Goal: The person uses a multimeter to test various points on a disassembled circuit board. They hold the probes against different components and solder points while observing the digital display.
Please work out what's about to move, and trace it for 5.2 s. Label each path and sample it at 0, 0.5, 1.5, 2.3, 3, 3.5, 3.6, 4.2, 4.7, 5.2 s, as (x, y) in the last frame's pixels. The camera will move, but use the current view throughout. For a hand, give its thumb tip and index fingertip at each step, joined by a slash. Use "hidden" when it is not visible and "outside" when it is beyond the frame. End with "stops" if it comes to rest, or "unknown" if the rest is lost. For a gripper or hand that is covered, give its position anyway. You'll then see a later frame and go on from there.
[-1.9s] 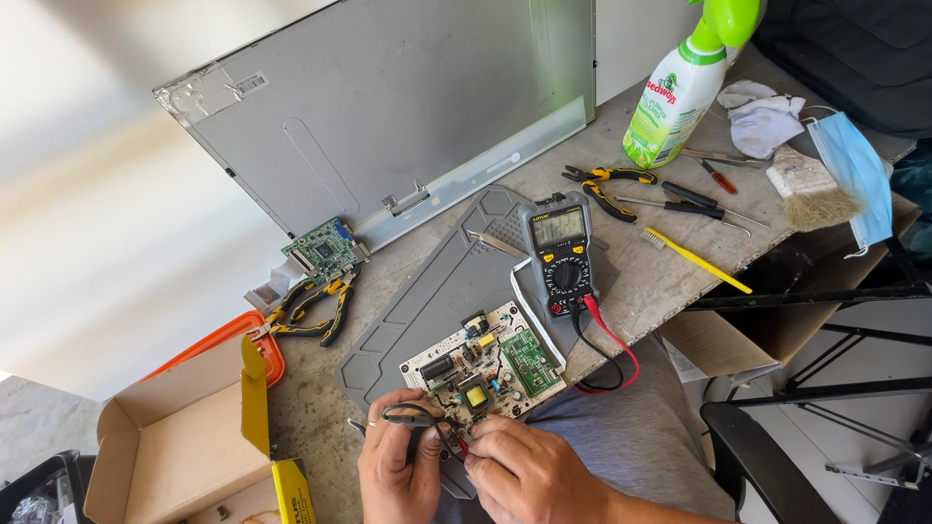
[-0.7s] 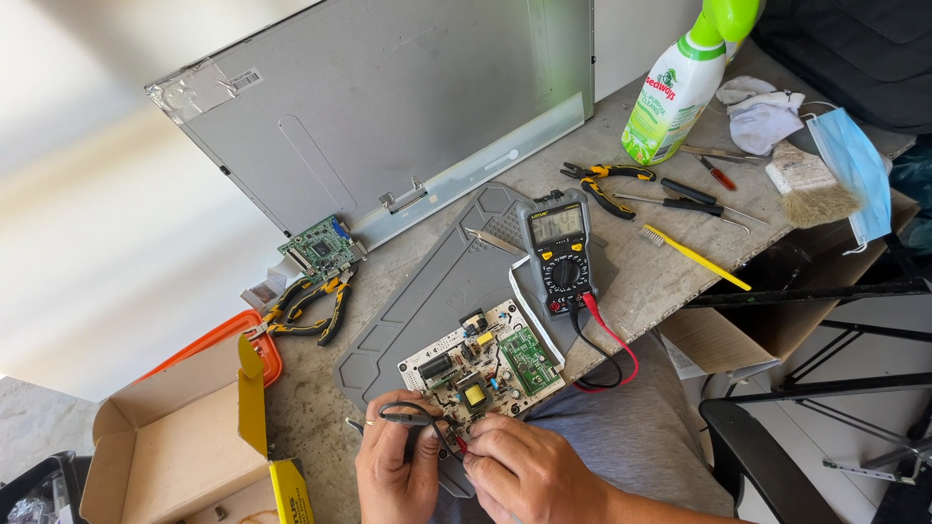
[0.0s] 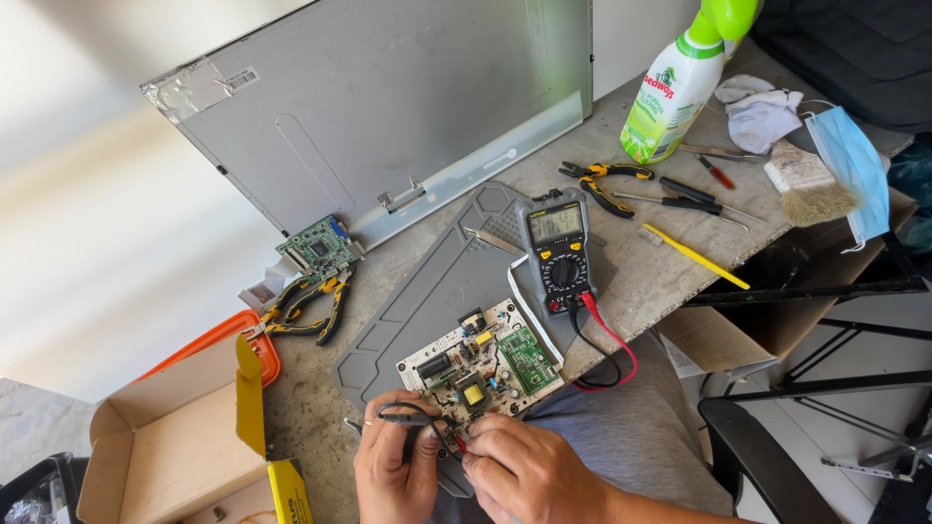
black multimeter probe: (406, 419) (405, 418) (409, 417) (329, 434) (338, 432) (340, 431) (340, 431) (342, 428) stops
red multimeter probe: (462, 445) (462, 445) (459, 449) (501, 479) (495, 489) stops
left hand: (430, 425)/(437, 427) (431, 424)/(437, 426) (427, 420)/(428, 425) (343, 435)/(362, 443) (350, 433)/(365, 439) (350, 431)/(367, 440) (351, 432)/(367, 441) (355, 430)/(368, 440) stops
right hand: (467, 460)/(472, 463) (469, 460)/(471, 462) (464, 465)/(464, 462) (482, 479)/(470, 457) (468, 478)/(457, 467) stops

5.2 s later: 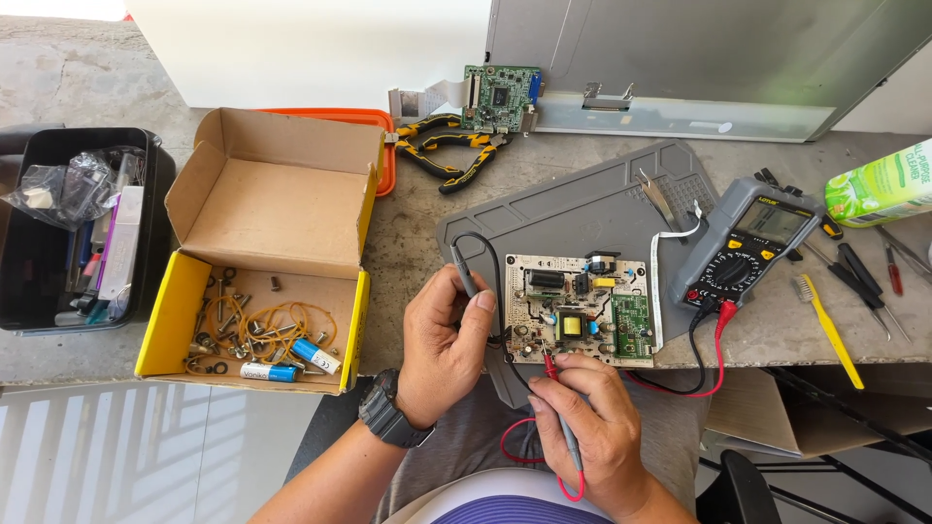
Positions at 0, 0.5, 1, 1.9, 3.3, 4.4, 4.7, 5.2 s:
black multimeter probe: (469, 284) (467, 282) (468, 281) (473, 287) (471, 289) (508, 312) stops
red multimeter probe: (564, 421) (563, 419) (562, 419) (683, 400) (643, 413) (726, 411) (838, 342) (777, 294)
left hand: (483, 293)/(486, 304) (484, 292)/(487, 303) (485, 293)/(487, 303) (491, 293)/(491, 305) (489, 296)/(491, 307) (532, 317)/(537, 306) stops
right hand: (540, 395)/(534, 381) (539, 396)/(533, 382) (538, 395)/(534, 382) (655, 379)/(656, 366) (618, 390)/(620, 379) (701, 396)/(685, 365) (807, 310)/(808, 299) (741, 271)/(757, 274)

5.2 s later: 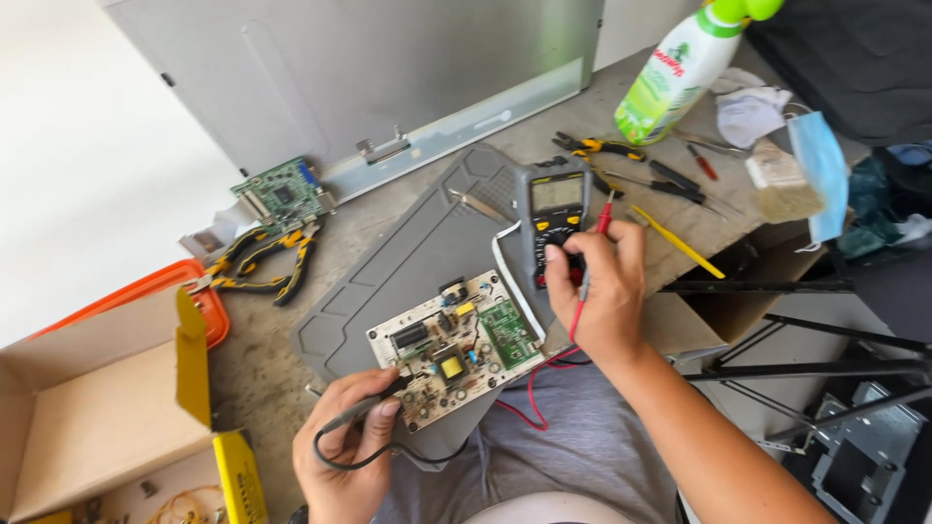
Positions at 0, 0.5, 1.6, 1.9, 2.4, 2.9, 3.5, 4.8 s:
black multimeter probe: (361, 406) (361, 411) (363, 410) (363, 409) (373, 407) (423, 412) (436, 406) (387, 404)
red multimeter probe: (593, 255) (592, 256) (613, 254) (617, 255) (619, 259) (572, 417) (546, 423) (577, 287)
left hand: (392, 396)/(394, 382) (390, 399)/(391, 385) (392, 398)/(394, 385) (393, 395)/(393, 385) (400, 398)/(402, 389) (439, 415)/(445, 389) (447, 406)/(453, 379) (409, 397)/(407, 382)
right hand: (556, 249)/(569, 245) (555, 253)/(569, 247) (598, 249)/(590, 231) (603, 248)/(592, 231) (601, 253)/(600, 226) (542, 415)/(520, 388) (517, 417)/(512, 402) (565, 258)/(566, 245)

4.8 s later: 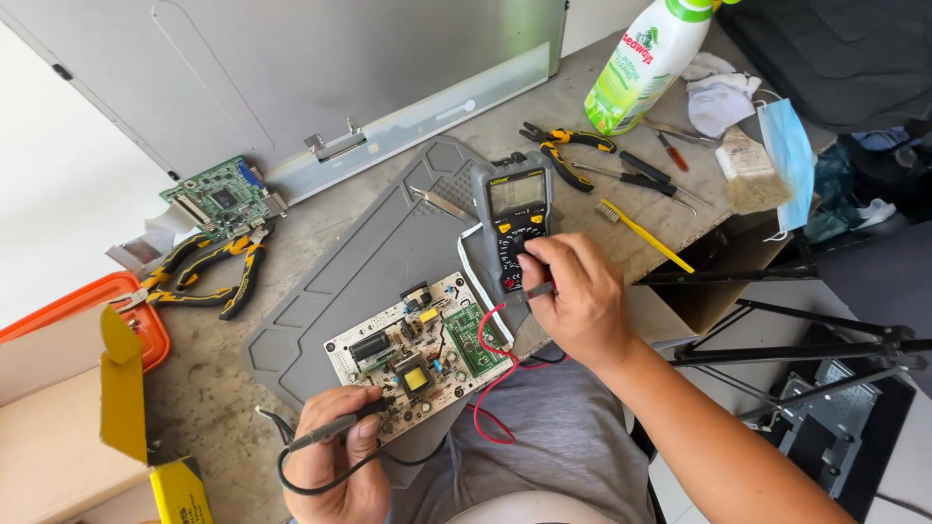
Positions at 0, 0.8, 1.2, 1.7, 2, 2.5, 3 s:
black multimeter probe: (339, 425) (390, 425) (405, 424) (407, 408) stops
red multimeter probe: (542, 290) (522, 452) (515, 445) (512, 438) (512, 437) (504, 433) (503, 432)
left hand: (363, 415)/(363, 399) (405, 424)/(409, 403) (416, 417)/(420, 400) (413, 405)/(421, 382) (414, 403)/(420, 388) stops
right hand: (529, 259)/(530, 245) (479, 444)/(468, 421) (474, 427)/(462, 411) (472, 417)/(463, 405) (471, 417)/(461, 406) stops

